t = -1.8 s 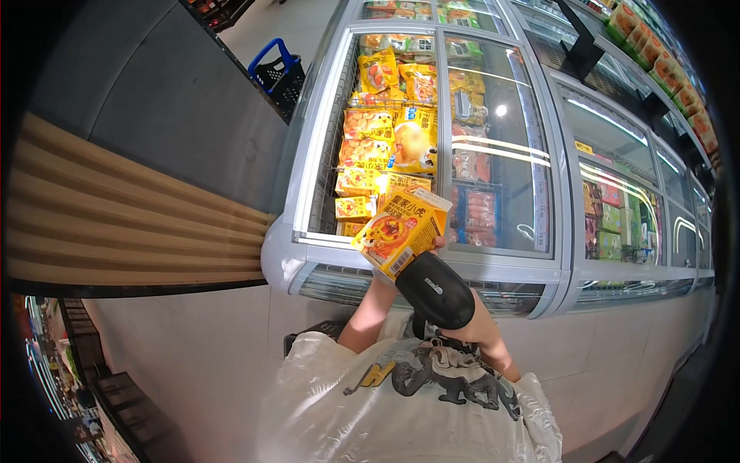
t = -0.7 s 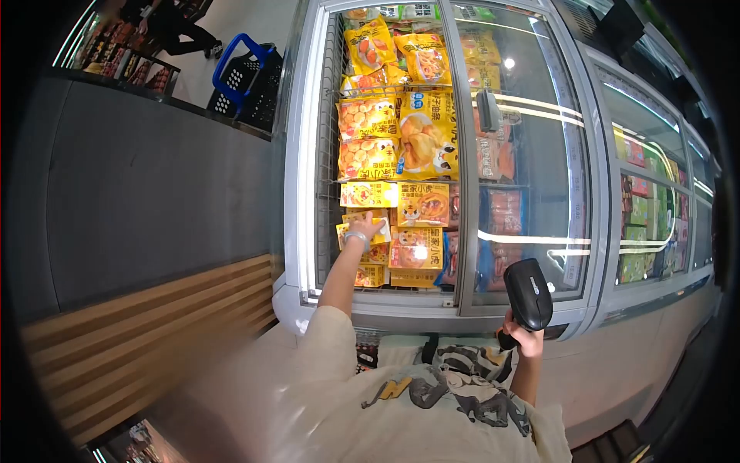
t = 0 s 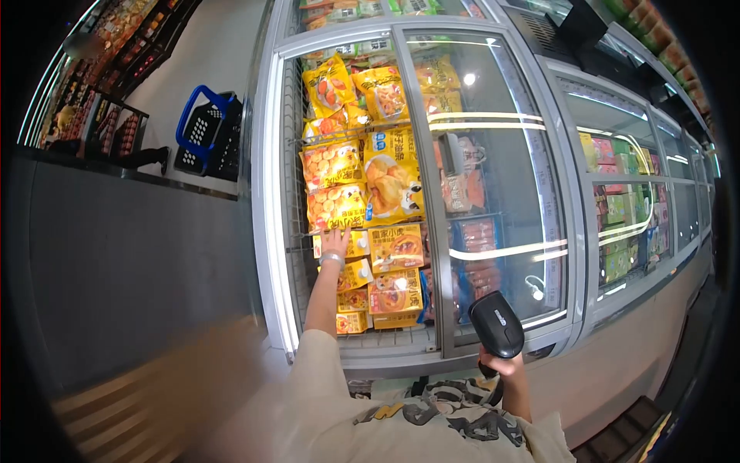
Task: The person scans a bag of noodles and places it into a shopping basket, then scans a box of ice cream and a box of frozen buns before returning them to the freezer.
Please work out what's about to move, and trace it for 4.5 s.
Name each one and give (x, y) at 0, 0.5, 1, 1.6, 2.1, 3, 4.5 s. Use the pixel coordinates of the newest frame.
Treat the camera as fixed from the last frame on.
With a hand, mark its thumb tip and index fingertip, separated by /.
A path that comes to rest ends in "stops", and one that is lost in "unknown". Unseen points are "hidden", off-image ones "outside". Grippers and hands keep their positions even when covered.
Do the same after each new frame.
yellow gable-top carton: (343, 244) (333, 252) (361, 340) (362, 389) (397, 384) (339, 257) (333, 251)
black handheld barcode scanner: (496, 326) (483, 340) (485, 397) (466, 426) (447, 452) (485, 357) (495, 319)
left hand: (341, 253)/(347, 226) (338, 264)/(316, 246) (325, 350)/(348, 320) (362, 387)/(394, 383) (385, 384)/(432, 379) (335, 270)/(338, 240) (387, 234)/(369, 242)
right hand: (486, 359)/(486, 344) (475, 375)/(472, 356) (472, 427)/(472, 406) (461, 451)/(460, 432) outside/(450, 456) (477, 396)/(475, 369) (482, 356)/(482, 332)

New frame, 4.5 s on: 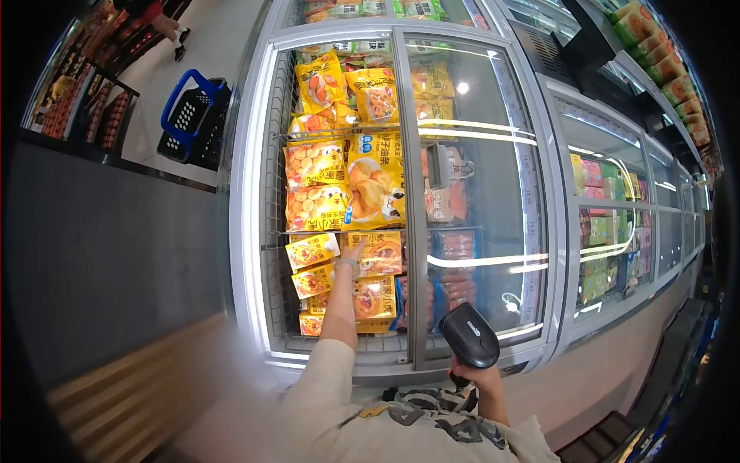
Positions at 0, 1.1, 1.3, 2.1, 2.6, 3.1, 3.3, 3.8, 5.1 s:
large yellow egg tart box: (375, 252) (328, 287) (291, 335) (329, 397) (329, 348) (362, 376) (411, 342) (444, 332) (438, 356)
black handheld barcode scanner: (469, 337) (462, 370) (459, 386) (478, 409) (474, 415) (500, 416) (522, 410) (503, 374) (462, 419)
left hand: (365, 239)/(347, 245) (311, 288)/(302, 276) (274, 331)/(285, 311) (277, 387)/(301, 360) (304, 340)/(329, 319) (346, 379)/(364, 352) (409, 359)/(377, 331) (438, 351)/(401, 331) (407, 356)/(407, 330)
right hand: (455, 372)/(456, 349) (451, 404)/(444, 383) (446, 419)/(441, 397) (458, 434)/(460, 417) (451, 437)/(451, 422) (464, 435)/(474, 415) (489, 429)/(501, 407) (482, 392)/(495, 365) (446, 436)/(453, 424)

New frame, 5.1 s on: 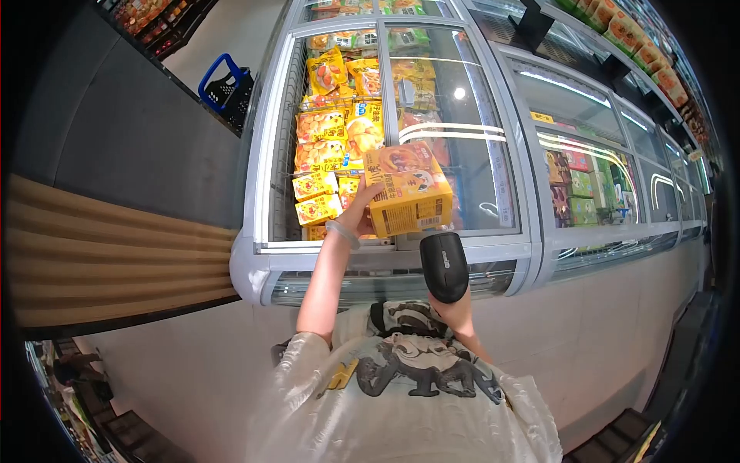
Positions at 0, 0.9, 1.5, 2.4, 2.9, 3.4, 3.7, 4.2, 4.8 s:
large yellow egg tart box: (407, 189) (316, 161) (362, 194) (372, 186) (369, 186) stops
black handheld barcode scanner: (444, 267) (462, 252) (462, 220) (459, 204) (457, 203) (456, 204) (456, 204) stops
left hand: (379, 184)/(383, 185) (303, 167)/(280, 156) (360, 189)/(333, 178) (369, 193)/(358, 209) (363, 200)/(346, 214) (350, 206)/(338, 220) (381, 246)/(361, 234) (381, 259)/(370, 256) (384, 202)/(386, 196)
right hand: (431, 293)/(436, 277) (445, 279)/(445, 271) (447, 248)/(447, 235) (444, 226)/(445, 218) (442, 225)/(445, 214) (441, 226)/(444, 215) (441, 227)/(444, 215) (445, 225)/(446, 212) (443, 220)/(445, 209)

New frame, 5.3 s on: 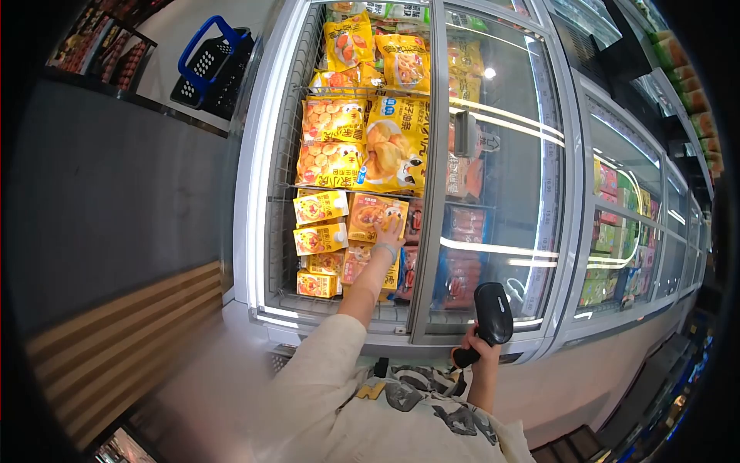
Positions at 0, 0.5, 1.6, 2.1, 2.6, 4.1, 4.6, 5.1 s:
black handheld barcode scanner: (493, 315) (486, 317) (505, 331) (516, 361) (514, 348) (516, 436) (491, 443) outside
sliding glass freezer lid: (495, 176) (495, 176) (500, 174) (433, 168) (355, 156) (345, 190) stops
black shopping basket with green handle: hidden hidden hidden hidden hidden (341, 425) (349, 455) outside
left hand: (392, 246)/(403, 238) (308, 237)/(311, 246) (486, 165)/(481, 134) (411, 148)/(404, 117) (313, 133)/(303, 108) (388, 442)/(383, 441) (395, 450)/(390, 449) (390, 450)/(381, 448)
right hand: (471, 341)/(477, 321) (467, 344)/(471, 324) (480, 358)/(486, 334) (487, 386)/(492, 371) (488, 378)/(491, 359) (503, 449)/(502, 441) (489, 452)/(484, 446) outside

